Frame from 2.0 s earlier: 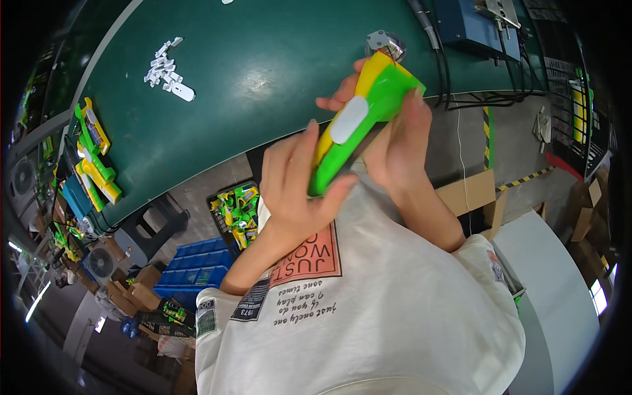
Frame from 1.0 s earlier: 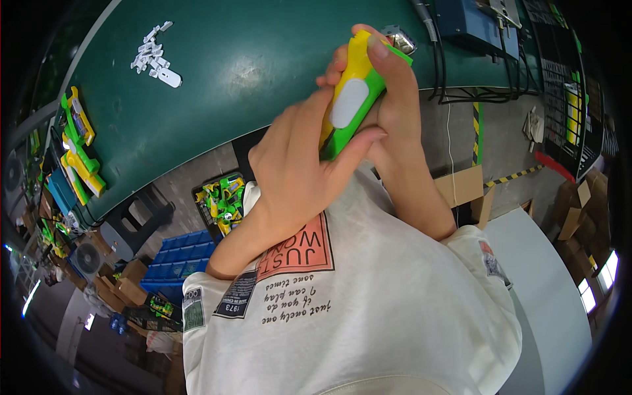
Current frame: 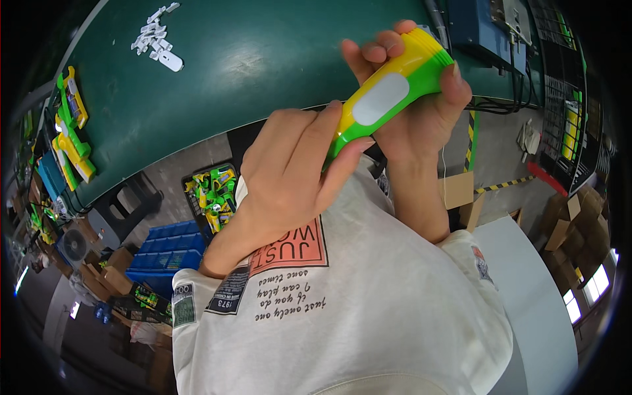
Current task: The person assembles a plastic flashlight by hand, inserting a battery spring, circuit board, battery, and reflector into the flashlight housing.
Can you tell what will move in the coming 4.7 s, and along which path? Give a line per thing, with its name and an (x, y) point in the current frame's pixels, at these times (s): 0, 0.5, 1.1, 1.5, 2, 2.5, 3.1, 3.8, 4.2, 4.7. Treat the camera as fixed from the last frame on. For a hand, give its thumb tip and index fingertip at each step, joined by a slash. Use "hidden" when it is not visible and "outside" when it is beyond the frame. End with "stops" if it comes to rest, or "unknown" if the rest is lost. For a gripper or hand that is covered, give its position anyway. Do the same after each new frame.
green and yellow flashlight: (381, 101) (361, 96) (355, 81) (357, 94) (349, 61) (344, 76) (328, 93) (339, 107) (338, 111) (333, 115)
small white switch button: hidden hidden hidden hidden hidden hidden (305, 72) (326, 87) (333, 90) (323, 95)
left hand: (354, 138)/(342, 103) (321, 85)/(346, 97) (299, 99)/(335, 121) (322, 127)/(360, 145) (291, 107)/(336, 138) (156, 56)/(151, 55) (293, 76)/(293, 63) (312, 84)/(319, 72) (315, 84)/(318, 73) (311, 85)/(294, 95)
right hand: (473, 83)/(406, 25) (371, 59)/(335, 41) (333, 70)/(332, 42) (375, 127)/(293, 58) (322, 101)/(298, 40) (327, 128)/(306, 65) (316, 142)/(295, 98) (346, 163)/(313, 113) (340, 167)/(315, 134) (322, 163)/(311, 135)

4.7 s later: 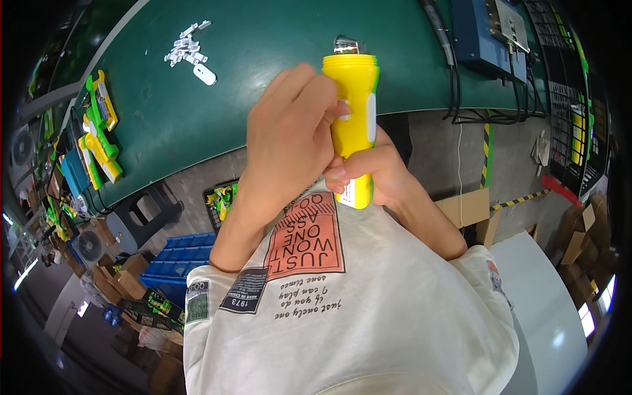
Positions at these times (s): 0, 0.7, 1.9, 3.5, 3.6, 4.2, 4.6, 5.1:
green and yellow flashlight: (354, 128) (347, 136) (346, 150) (332, 146) (332, 145) (301, 140) (296, 149) (291, 164)
small white switch button: (345, 111) (335, 121) (335, 133) (318, 136) (318, 136) hidden hidden hidden
left hand: (334, 101)/(319, 110) (336, 114)/(357, 106) (329, 124)/(351, 123) (311, 123)/(332, 117) (309, 125)/(329, 117) (237, 172)/(265, 91) (262, 187)/(265, 119) (272, 206)/(261, 145)
right hand: (344, 171)/(334, 147) (344, 186)/(331, 163) (340, 196)/(329, 174) (326, 177)/(306, 152) (324, 178)/(306, 151) (330, 166)/(344, 126) (330, 170)/(338, 127) (329, 177)/(335, 139)

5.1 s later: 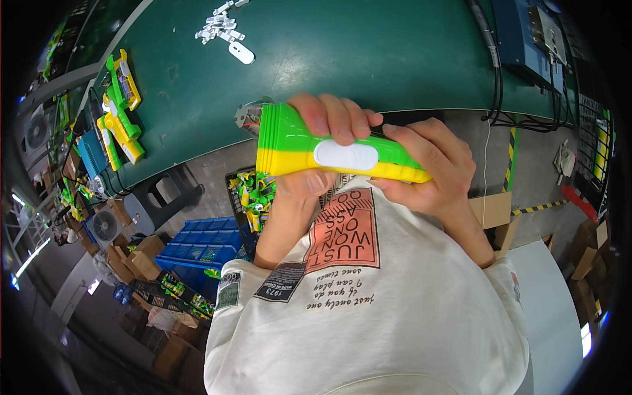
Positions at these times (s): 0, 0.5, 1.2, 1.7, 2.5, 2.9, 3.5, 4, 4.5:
green and yellow flashlight: (342, 153) (334, 166) (319, 163) (323, 169) (368, 172) (356, 84) (336, 60) (351, 65) (363, 72)
small white switch button: hidden hidden hidden hidden hidden (339, 102) (331, 85) (336, 93) hidden
left hand: (324, 196)/(315, 129) (329, 206)/(322, 145) (312, 204)/(312, 138) (322, 201)/(317, 144) (322, 244)/(335, 125) (321, 142)/(306, 144) (306, 91)/(297, 40) (294, 98)/(297, 53) (329, 109)/(345, 82)
right hand: (375, 169)/(388, 130) (367, 176)/(383, 139) (362, 180)/(384, 145) (363, 193)/(382, 150) (373, 192)/(397, 134) (393, 113)/(408, 78) (404, 95)/(404, 38) (411, 16)/(410, 30) (474, 0)/outside

